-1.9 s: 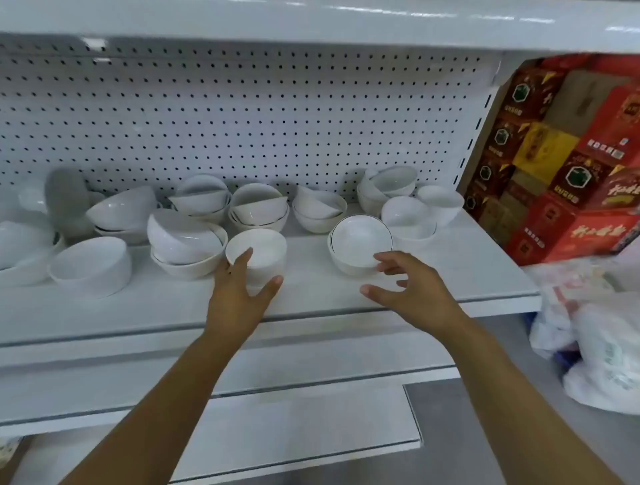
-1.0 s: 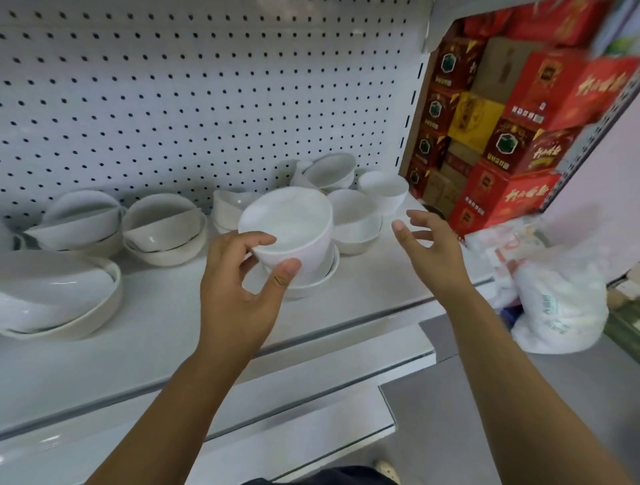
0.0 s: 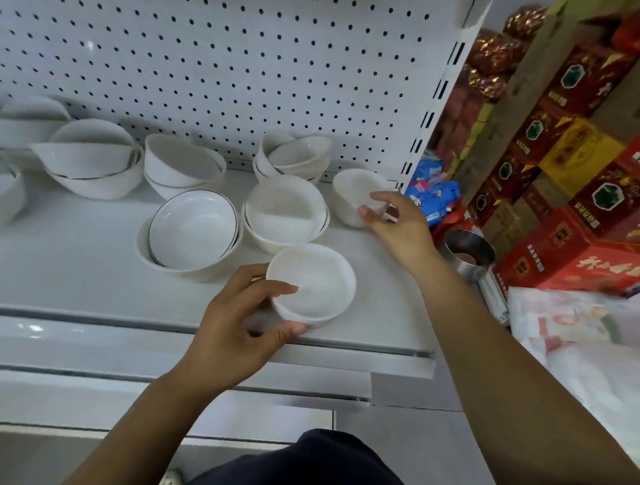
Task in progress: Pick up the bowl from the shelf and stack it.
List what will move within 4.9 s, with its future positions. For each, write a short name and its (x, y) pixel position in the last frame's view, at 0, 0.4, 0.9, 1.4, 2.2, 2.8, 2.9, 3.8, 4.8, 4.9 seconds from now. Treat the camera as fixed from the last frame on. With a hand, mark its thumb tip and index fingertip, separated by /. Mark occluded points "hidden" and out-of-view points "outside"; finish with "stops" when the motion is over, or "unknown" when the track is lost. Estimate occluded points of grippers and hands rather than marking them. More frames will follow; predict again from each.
small plain white bowl: (311, 285) (314, 285) (313, 286) (305, 314) (291, 335) (20, 351) outside outside (8, 252) (7, 252)
small plain white bowl: (360, 196) (368, 200) (361, 218) (316, 269) (293, 283) (34, 281) (15, 265) outside outside outside
left hand: (301, 322)/(292, 286) (301, 324)/(285, 260) (296, 329)/(282, 263) (293, 319)/(279, 263) (254, 316)/(257, 273) outside outside outside outside outside
right hand: (360, 208)/(369, 197) (371, 210)/(377, 206) (385, 242)/(397, 204) (337, 298)/(345, 246) (303, 343)/(319, 261) (39, 355)/(91, 261) (9, 337)/(61, 253) outside/(62, 202) outside/(67, 193) outside/(66, 194)

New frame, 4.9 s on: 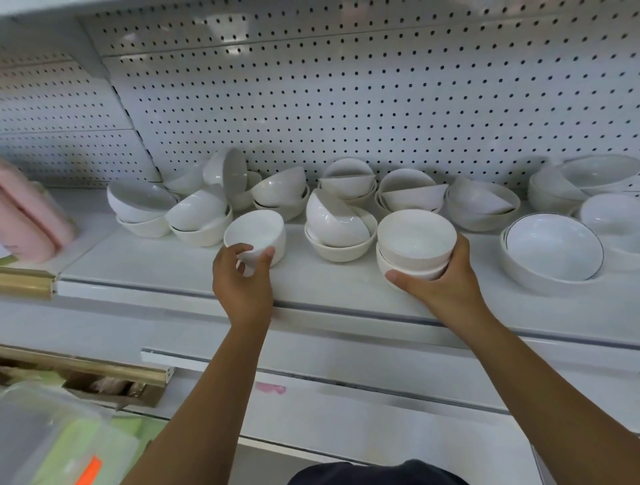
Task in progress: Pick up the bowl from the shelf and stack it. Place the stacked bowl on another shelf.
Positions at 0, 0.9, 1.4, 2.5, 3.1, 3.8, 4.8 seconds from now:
small plain white bowl: (412, 273) (416, 272) (417, 275) (451, 289) outside hidden hidden
small plain white bowl: (416, 240) (421, 253) (419, 262) (453, 272) outside hidden hidden
small plain white bowl: (255, 237) (405, 205) (421, 225) (457, 229) outside hidden hidden
left hand: (267, 249)/(250, 248) (393, 231)/(380, 218) (406, 245)/(393, 231) (430, 239)/(418, 212) outside unknown
right hand: (389, 275)/(440, 225) (398, 281)/(438, 225) (399, 284)/(436, 229) (434, 302)/(471, 232) outside unknown

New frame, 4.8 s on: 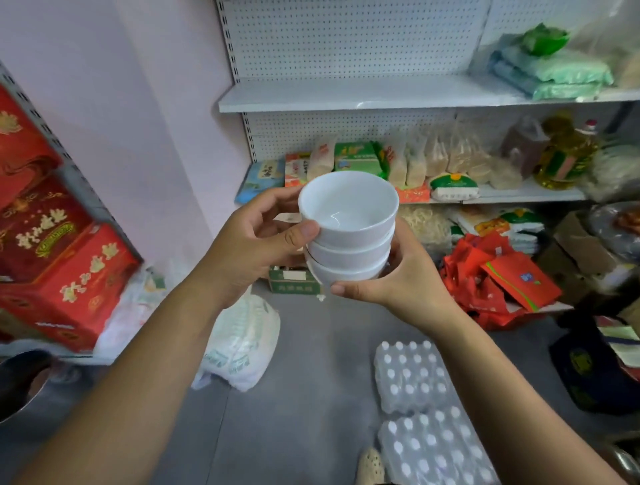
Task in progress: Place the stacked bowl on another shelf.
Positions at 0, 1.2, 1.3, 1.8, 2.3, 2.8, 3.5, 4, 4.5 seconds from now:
small plain white bowl: (346, 275) (305, 116) (304, 113) (298, 90) (278, 82) (258, 89) (256, 93) (253, 85) (252, 81)
small plain white bowl: (348, 257) (304, 97) (304, 95) (297, 74) (277, 68) (255, 76) (254, 81) (251, 74) (251, 71)
small plain white bowl: (348, 210) (303, 75) (303, 74) (294, 56) (274, 52) (253, 61) (251, 66) (248, 62) (248, 59)
left hand: (310, 227)/(310, 193) (288, 86)/(288, 79) (287, 85)/(288, 79) (282, 67)/(279, 62) (264, 60)/(263, 55) (245, 68)/(245, 64) (240, 70)/(238, 74) (237, 88)/(230, 96) (236, 91)/(226, 96)
right hand: (334, 286)/(366, 209) (300, 122)/(314, 94) (299, 118)/(313, 92) (295, 94)/(300, 71) (275, 87)/(283, 68) (254, 91)/(265, 75) (252, 93)/(261, 76) (249, 86)/(258, 72) (248, 82)/(258, 71)

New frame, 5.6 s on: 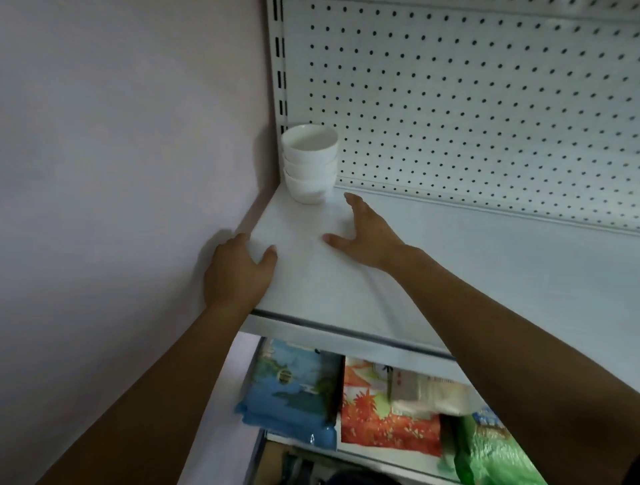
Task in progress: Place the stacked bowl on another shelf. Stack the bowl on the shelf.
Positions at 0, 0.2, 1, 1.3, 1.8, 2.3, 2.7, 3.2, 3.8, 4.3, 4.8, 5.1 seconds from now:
left hand: (274, 245)/(250, 239) (278, 252)/(260, 234) outside outside unknown
right hand: (324, 236)/(348, 194) (341, 267)/(366, 220) outside/(429, 422) outside unknown

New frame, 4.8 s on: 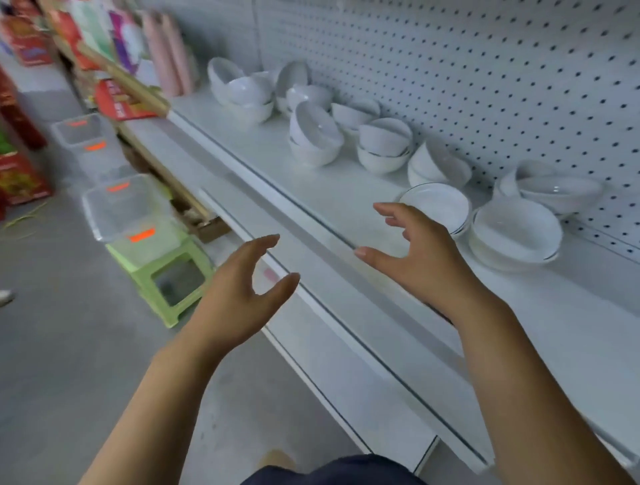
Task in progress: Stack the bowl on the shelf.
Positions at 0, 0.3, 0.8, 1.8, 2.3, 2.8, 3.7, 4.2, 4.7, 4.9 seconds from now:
nested dark-rimmed white bowls: (436, 206) (436, 206) (436, 206) (436, 182) (348, 157) (332, 175) (332, 176) (317, 183) stops
shallow dark-rimmed white bowl: (383, 140) (383, 140) (383, 140) (383, 140) (383, 140) (383, 140) (360, 140) (343, 170) (336, 172) (338, 172)
left hand: (296, 273)/(278, 235) (364, 237)/(360, 196) (411, 232)/(413, 191) (398, 208)/(400, 171) (339, 184)/(337, 135) (318, 196)/(330, 159) (314, 196)/(331, 168) (313, 152)/(332, 159) (314, 157)/(326, 150) (313, 155)/(328, 150)
right hand: (359, 249)/(375, 204) (425, 210)/(449, 190) (468, 195)/(483, 195) (469, 172)/(472, 185) (377, 160)/(378, 172) (366, 132)/(389, 126) (356, 146)/(359, 147) (335, 182)/(344, 183) (328, 189)/(342, 175) (329, 191)/(348, 172)

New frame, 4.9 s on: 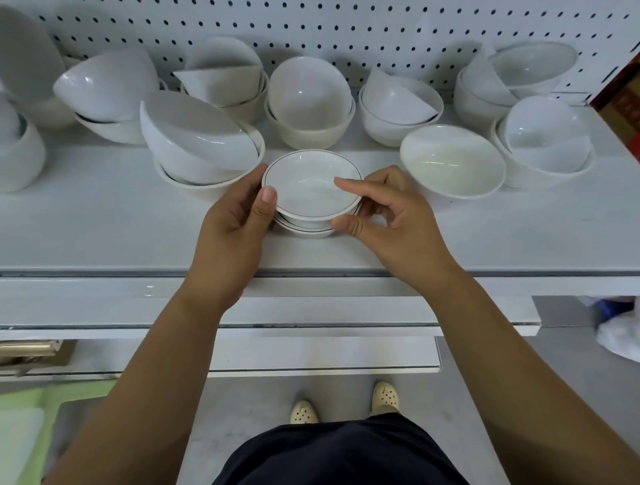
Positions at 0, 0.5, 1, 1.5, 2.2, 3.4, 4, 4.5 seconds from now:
nested dark-rimmed white bowls: (308, 228) (311, 226) (332, 224) (352, 216) (383, 209) (356, 215) (346, 222) (335, 224)
shallow dark-rimmed white bowl: (312, 186) (314, 186) (327, 183) (339, 177) (358, 176) (332, 182) (334, 207) (334, 213)
shallow dark-rimmed white bowl: (533, 67) (533, 67) (533, 67) (533, 67) (529, 69) (417, 108) (344, 160) (340, 170)
left hand: (269, 187)/(286, 164) (273, 182)/(291, 162) (316, 206)/(302, 174) (333, 195)/(316, 168) (376, 175)/(328, 170) (350, 213)/(312, 176) (323, 221)/(307, 173) (319, 212)/(305, 162)
right hand: (332, 224)/(339, 179) (338, 221)/(344, 180) (410, 158)/(415, 138) (461, 99)/(461, 97) (550, 55)/(552, 85) (467, 93)/(457, 109) (388, 146)/(388, 175) (386, 160)/(378, 193)

